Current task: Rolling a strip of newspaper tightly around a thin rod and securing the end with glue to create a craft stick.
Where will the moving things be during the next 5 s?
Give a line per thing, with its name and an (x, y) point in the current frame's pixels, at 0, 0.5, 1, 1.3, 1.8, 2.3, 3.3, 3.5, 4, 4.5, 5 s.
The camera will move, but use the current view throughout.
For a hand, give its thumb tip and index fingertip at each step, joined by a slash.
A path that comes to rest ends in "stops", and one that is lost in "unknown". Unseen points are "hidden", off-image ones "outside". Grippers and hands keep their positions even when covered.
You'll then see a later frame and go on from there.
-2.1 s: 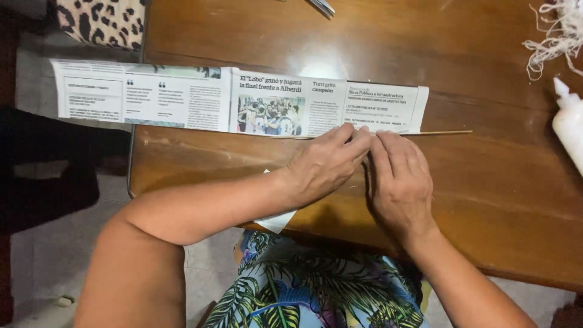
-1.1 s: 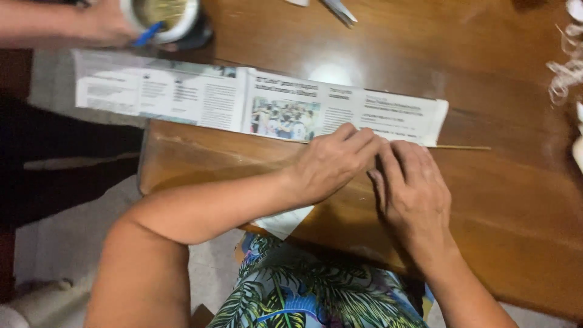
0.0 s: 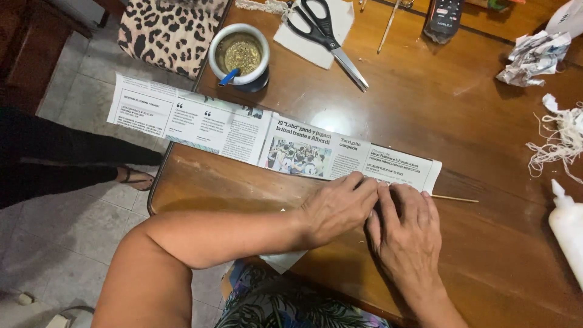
thin wooden rod: (437, 196) (439, 191) (439, 190) (440, 189) (435, 182) (431, 175) (444, 163) (445, 159) (446, 149) (445, 136) (442, 132)
left hand: (364, 198)/(374, 190) (377, 184)/(381, 142) (373, 178)/(380, 141) (374, 177)/(382, 140) (372, 170)/(381, 136) (371, 168)/(381, 134) (365, 158)/(379, 131) (363, 159)/(378, 131) (362, 156)/(377, 129) (358, 156)/(375, 126) (357, 155)/(375, 124)
right hand: (374, 208)/(382, 185) (370, 209)/(380, 180) (367, 207)/(379, 179) (366, 206)/(377, 179) (362, 196)/(373, 171) (365, 188)/(370, 165) (355, 186)/(368, 157) (357, 188)/(368, 154) (359, 178)/(367, 151) (353, 181)/(365, 146) (356, 171)/(360, 146)

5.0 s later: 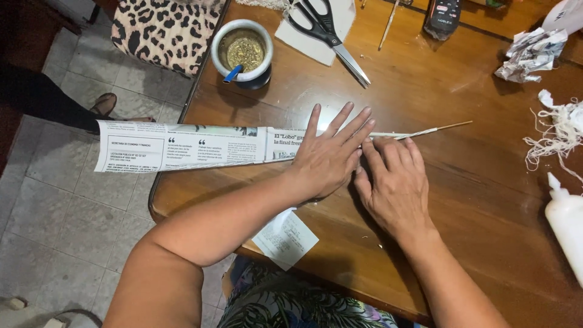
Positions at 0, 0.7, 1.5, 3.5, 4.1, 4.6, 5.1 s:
newspaper strip: (271, 145) (270, 148) (72, 149) (482, 5) (470, 13) (472, 18) outside
thin wooden rod: (442, 128) (443, 128) hidden outside hidden hidden outside
left hand: (359, 151)/(376, 121) (352, 148)/(353, 147) (369, 247)/(376, 251) unknown
right hand: (358, 167)/(362, 142) (369, 160)/(361, 141) (381, 196)/(383, 193) outside outside outside outside

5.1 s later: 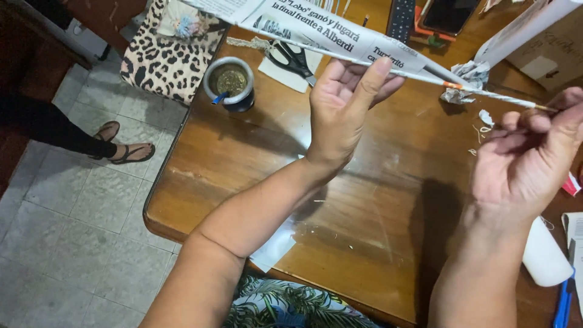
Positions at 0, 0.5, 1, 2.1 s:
thin wooden rod: (543, 108) (554, 110) (554, 123) hidden
left hand: (382, 67)/(379, 66) (383, 67)/(375, 69) (393, 79)/(388, 68) (383, 69)/(384, 59)
right hand: (575, 108)/(579, 97) outside outside/(580, 132) (580, 120)/outside

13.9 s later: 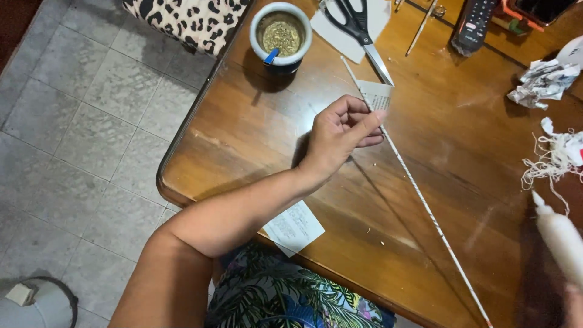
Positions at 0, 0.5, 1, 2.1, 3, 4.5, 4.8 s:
newspaper strip: (414, 187) (399, 176) (397, 178) (401, 185) (402, 188) (398, 191) (398, 172)
white glue bottle: hidden hidden (505, 143) (520, 168) (527, 182) (511, 145) (523, 149)
left hand: (380, 114)/(373, 114) (388, 128)/(379, 103) (389, 132)/(385, 100) (389, 130)/(381, 96) (386, 127)/(380, 95) (378, 121)/(372, 88) (371, 114)/(361, 91)

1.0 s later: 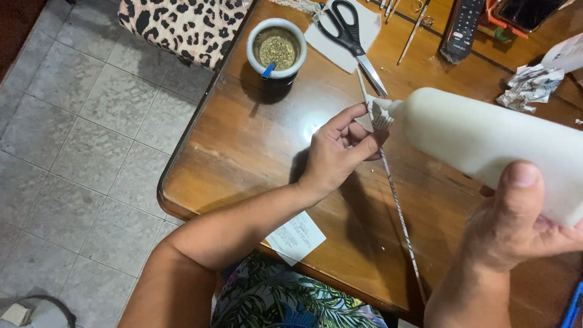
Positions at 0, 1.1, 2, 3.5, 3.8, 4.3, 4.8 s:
newspaper strip: (392, 182) (396, 189) (397, 191) (393, 194) (392, 176) (448, 189) (458, 193)
white glue bottle: (492, 146) (507, 169) (515, 182) (500, 146) (511, 150) stops
left hand: (381, 138)/(376, 107) (381, 136)/(372, 104) (378, 133)/(372, 102) (371, 127)/(364, 95) (363, 121)/(353, 99) (360, 111)/(361, 112) (362, 107)/(359, 108)
right hand: (526, 169)/(578, 158) (544, 188)/outside (567, 206)/outside (522, 173)/(546, 168) (387, 199)/(415, 161) (408, 157)/(407, 155) (409, 158)/(414, 154)

